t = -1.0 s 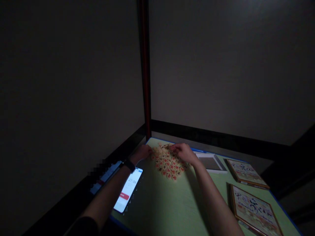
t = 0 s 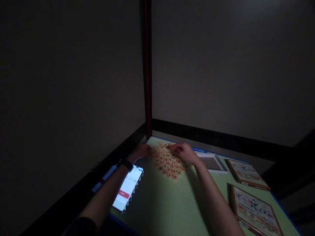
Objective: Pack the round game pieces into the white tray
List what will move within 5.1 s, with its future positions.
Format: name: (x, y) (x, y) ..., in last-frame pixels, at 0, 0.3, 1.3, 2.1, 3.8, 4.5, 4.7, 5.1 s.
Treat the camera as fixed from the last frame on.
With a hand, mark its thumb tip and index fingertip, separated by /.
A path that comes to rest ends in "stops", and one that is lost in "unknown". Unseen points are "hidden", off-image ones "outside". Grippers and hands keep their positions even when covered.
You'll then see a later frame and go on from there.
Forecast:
right hand: (178, 151)/(170, 150) (178, 151)/(169, 149) (177, 153)/(169, 152) (162, 154)/(160, 152) (166, 151)/(163, 151) (168, 151)/(165, 153) (164, 150)/(163, 151) (163, 151)/(160, 151)

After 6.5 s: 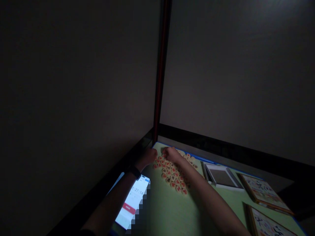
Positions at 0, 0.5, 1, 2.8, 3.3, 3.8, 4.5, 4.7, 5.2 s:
round wooden game piece: (164, 153) (168, 151) (170, 150) hidden hidden hidden hidden hidden hidden
left hand: (154, 156)/(157, 157) (156, 158)/(155, 163) (163, 159)/(164, 162) unknown
right hand: (168, 157)/(163, 156) (172, 151)/(168, 153) (173, 152)/(170, 152) (179, 157)/(176, 158) (180, 156)/(174, 154) (182, 156)/(176, 157) (185, 159)/(181, 159) (181, 158)/(177, 157) (184, 158)/(180, 160)

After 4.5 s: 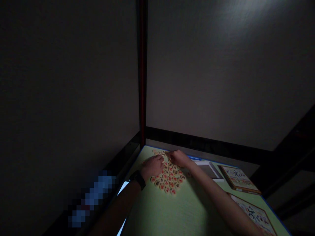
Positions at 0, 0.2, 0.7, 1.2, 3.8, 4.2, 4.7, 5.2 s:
right hand: (173, 159)/(169, 160) (169, 159)/(166, 159) (172, 159)/(169, 161) (172, 162)/(166, 159) (157, 154)/(152, 154) (156, 155)/(151, 157) (167, 153)/(162, 153) (167, 155)/(165, 156)

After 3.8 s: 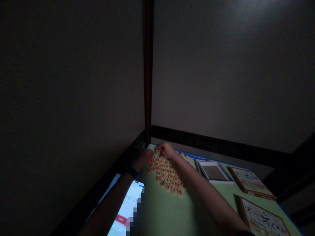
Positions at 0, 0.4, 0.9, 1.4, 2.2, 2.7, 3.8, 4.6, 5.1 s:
left hand: (150, 157)/(152, 160) (151, 157)/(153, 160) (152, 155)/(155, 158) (173, 165)/(178, 165) (206, 233)/(209, 232) outside (209, 235)/outside stops
right hand: (162, 153)/(156, 153) (161, 154)/(155, 156) (171, 152)/(166, 152) (172, 155)/(170, 155) (174, 153)/(170, 154) unknown

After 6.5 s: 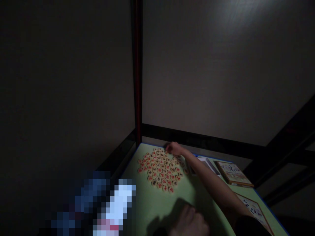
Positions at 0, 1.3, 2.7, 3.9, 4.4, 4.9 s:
round wooden game piece: (167, 151) (172, 154) (171, 156) (174, 154) (177, 153) (175, 152)
left hand: (198, 227)/(200, 229) (200, 229)/(201, 228) (206, 233)/(203, 229) (202, 230)/(204, 229) stops
right hand: (170, 152)/(165, 153) (175, 157)/(171, 158) (176, 160)/(171, 161) (176, 156)/(173, 157) (177, 154)/(175, 155) unknown

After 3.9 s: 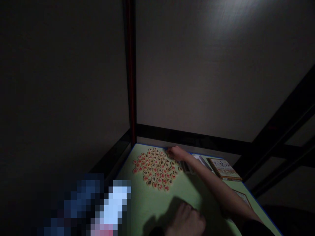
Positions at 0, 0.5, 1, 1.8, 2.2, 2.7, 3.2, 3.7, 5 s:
left hand: (197, 225)/(198, 224) (196, 225)/(197, 224) (198, 226)/(198, 224) (196, 224)/(197, 225) (196, 225)/(197, 226) (203, 231)/(198, 226) stops

